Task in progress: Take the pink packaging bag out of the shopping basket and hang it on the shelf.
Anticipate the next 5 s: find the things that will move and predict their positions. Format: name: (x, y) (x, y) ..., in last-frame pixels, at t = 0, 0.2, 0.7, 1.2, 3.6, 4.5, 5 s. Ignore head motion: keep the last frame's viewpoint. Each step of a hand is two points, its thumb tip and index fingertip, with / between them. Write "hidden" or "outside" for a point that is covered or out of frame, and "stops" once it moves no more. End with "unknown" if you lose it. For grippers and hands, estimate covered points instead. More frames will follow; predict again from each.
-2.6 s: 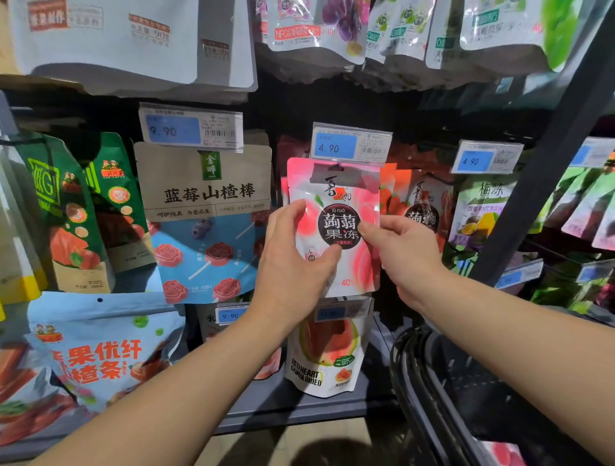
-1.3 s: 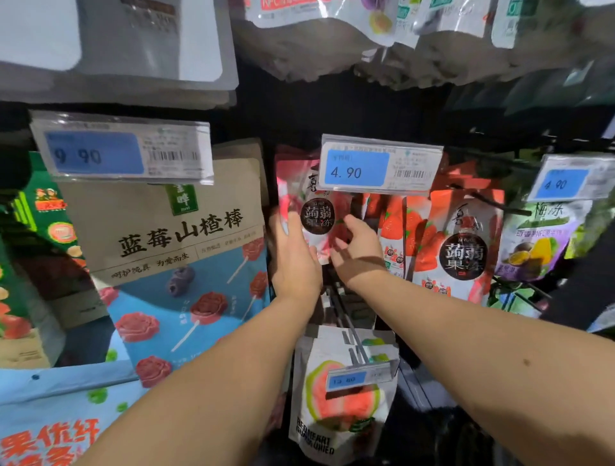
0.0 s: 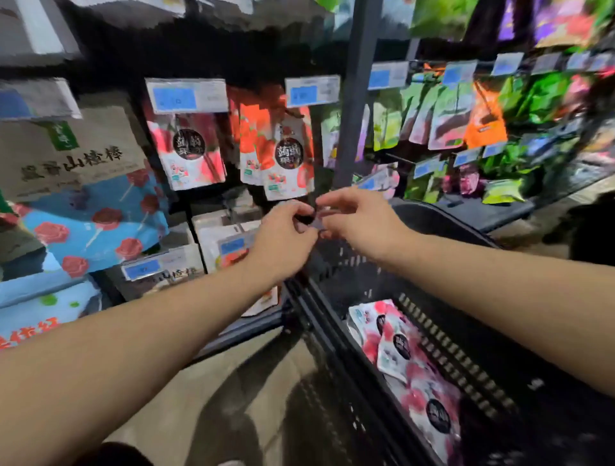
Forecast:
pink peach jelly pouch: (400, 347) (400, 347) (400, 347) (405, 349) (376, 307) (387, 299) (390, 287)
pink peach jelly pouch: (434, 415) (434, 415) (434, 415) (434, 415) (435, 444) (423, 335) (395, 310)
left hand: (309, 229)/(314, 217) (361, 266)/(365, 257) (408, 316)/(401, 316) (395, 328)/(386, 328) (376, 321)/(367, 312) (399, 291)/(387, 303) (404, 304)/(390, 301)
right hand: (331, 229)/(320, 208) (402, 267)/(392, 250) (431, 332)/(427, 331) (410, 378)/(411, 373) (411, 424)/(429, 443) (410, 335)/(403, 338) (408, 335)/(400, 326)

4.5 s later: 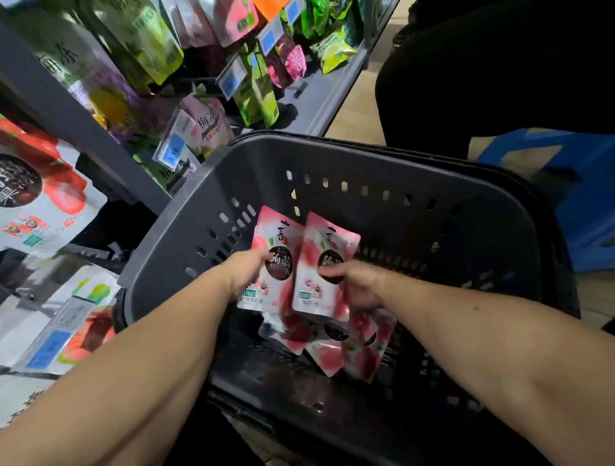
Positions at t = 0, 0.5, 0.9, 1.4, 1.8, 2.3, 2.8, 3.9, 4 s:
pink peach jelly pouch: (275, 261) (271, 247) (261, 243) (254, 239) (202, 213) outside outside outside outside
pink peach jelly pouch: (326, 267) (289, 265) (273, 263) (267, 258) (234, 229) (90, 312) outside outside outside
pink peach jelly pouch: hidden hidden (312, 278) (323, 275) (326, 227) (230, 224) outside outside outside
left hand: (279, 246)/(277, 263) (292, 256)/(279, 259) (268, 257)/(253, 260) (264, 247)/(254, 253) (221, 219)/(215, 230) (52, 303)/(70, 330) outside outside outside
right hand: (314, 280)/(311, 281) (312, 280)/(302, 275) (307, 297)/(308, 302) (336, 285)/(333, 280) (343, 253)/(331, 234) (241, 244)/(227, 218) outside outside outside

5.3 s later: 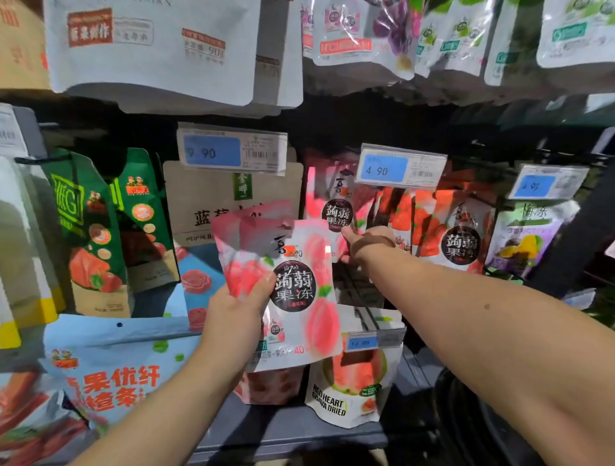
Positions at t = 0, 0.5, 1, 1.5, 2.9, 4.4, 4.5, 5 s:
pink peach jelly pouch: (248, 271) (256, 273) (281, 283) (302, 318) (280, 287) (386, 263) (384, 257) (384, 262)
pink peach jelly pouch: (290, 291) (300, 291) (333, 294) (369, 275) (346, 221) hidden hidden hidden
pink peach jelly pouch: (337, 212) (335, 210) (350, 207) hidden hidden hidden hidden hidden
left hand: (269, 270)/(274, 284) (281, 271)/(285, 284) (317, 272)/(311, 289) (307, 303)/(309, 315) (285, 278)/(281, 305) (372, 288)/(351, 257) (369, 280)/(338, 240) (370, 285)/(351, 257)
right hand: (339, 225)/(347, 237) (351, 233)/(351, 243) (360, 299)/(360, 308) (404, 272)/(400, 273) (348, 229)/(359, 237) (405, 258)/(407, 260) (399, 252)/(400, 254) (399, 257)/(395, 260)

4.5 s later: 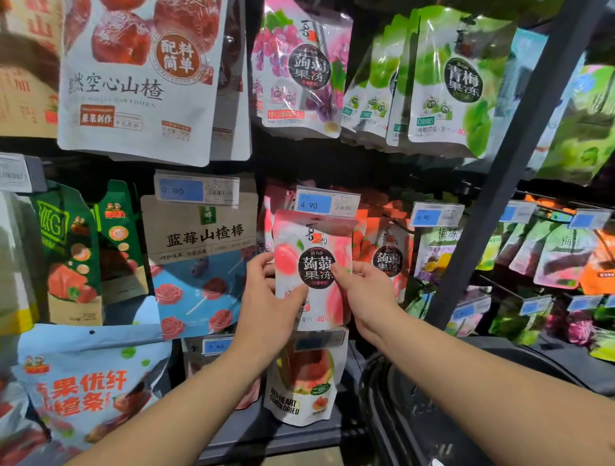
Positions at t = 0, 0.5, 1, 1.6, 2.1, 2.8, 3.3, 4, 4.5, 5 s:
pink peach jelly pouch: (313, 270) (315, 274) (316, 268) (317, 266) (314, 268) (300, 245) (301, 243) (288, 246) stops
left hand: (304, 288)/(281, 257) (305, 292)/(289, 270) (303, 284)/(287, 258) (306, 284)/(289, 255) (309, 295)/(289, 251) (285, 269)/(278, 229) (290, 270)/(280, 229) (307, 286)/(298, 260) (473, 428)/(478, 422) outside
right hand: (332, 267)/(333, 268) (333, 271)/(331, 273) (333, 266)/(331, 268) (333, 264)/(332, 269) (330, 266)/(336, 268) (311, 260)/(317, 259) (312, 254)/(316, 255) (336, 294)/(340, 278) outside/(518, 456) outside

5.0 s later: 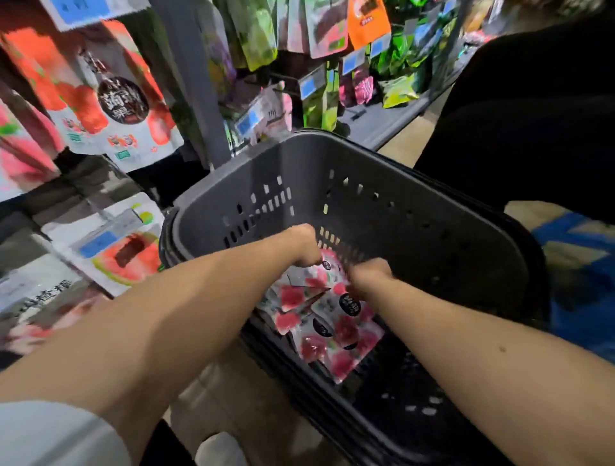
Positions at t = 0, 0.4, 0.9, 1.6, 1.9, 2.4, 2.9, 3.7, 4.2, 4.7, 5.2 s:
pink peach jelly pouch: (320, 271) (320, 271) (320, 271) (303, 240) (302, 216) (283, 213) (267, 201) (259, 195) (228, 184) outside outside
pink peach jelly pouch: (346, 307) (346, 307) (344, 305) (340, 271) (328, 242) (307, 230) (287, 217) (284, 213) (266, 200) (45, 279) outside
pink peach jelly pouch: hidden hidden hidden hidden hidden hidden (301, 278) (311, 271) (323, 242) (253, 195) (14, 236)
left hand: (316, 256)/(306, 257) (309, 263)/(310, 257) (307, 279)/(313, 255) (298, 240)/(293, 241) (292, 237)/(312, 223) (308, 231)/(303, 227) (286, 220)/(276, 215) (277, 217)/(274, 211) (262, 208)/(249, 208) (17, 302)/outside outside
right hand: (356, 268)/(363, 272) (338, 310)/(350, 321) (334, 307)/(343, 331) (338, 286)/(336, 288) (331, 252)/(319, 253) (303, 239)/(299, 240) (312, 289)/(308, 292) (307, 274)/(311, 277) (319, 241)/(321, 240) (230, 206)/(243, 200) outside/(15, 234)

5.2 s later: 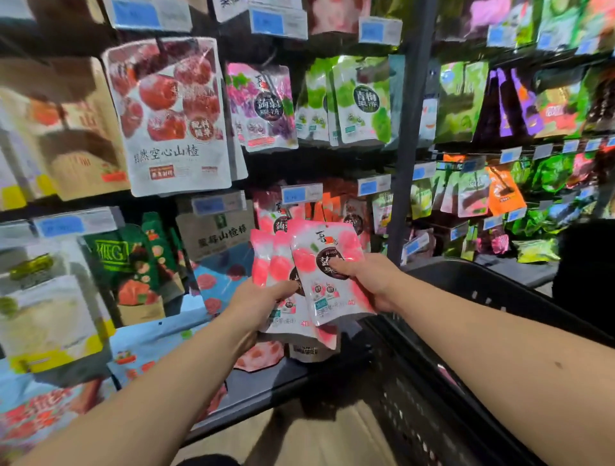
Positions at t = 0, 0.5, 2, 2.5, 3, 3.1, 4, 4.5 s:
pink peach jelly pouch: (264, 272) (264, 260) (223, 268) (221, 266) (226, 259) (227, 261) (267, 255) (260, 268)
pink peach jelly pouch: (293, 285) (294, 266) (259, 271) (257, 268) (260, 263) (262, 264) (301, 258) (306, 241)
pink peach jelly pouch: (330, 268) (330, 255) (301, 236) (285, 230) (281, 225) (282, 226) (293, 211) hidden
left hand: (293, 286)/(288, 291) (296, 261)/(288, 265) (258, 267)/(245, 269) (253, 269)/(245, 268) (256, 263)/(247, 265) (257, 265)/(248, 266) (285, 243)/(285, 253) (255, 258)/(255, 258)
right hand: (328, 267)/(332, 267) (327, 254)/(330, 254) (307, 247)/(309, 245) (291, 243)/(291, 242) (287, 232)/(283, 234) (289, 232)/(286, 235) (311, 256)/(311, 257) (313, 236)/(321, 229)

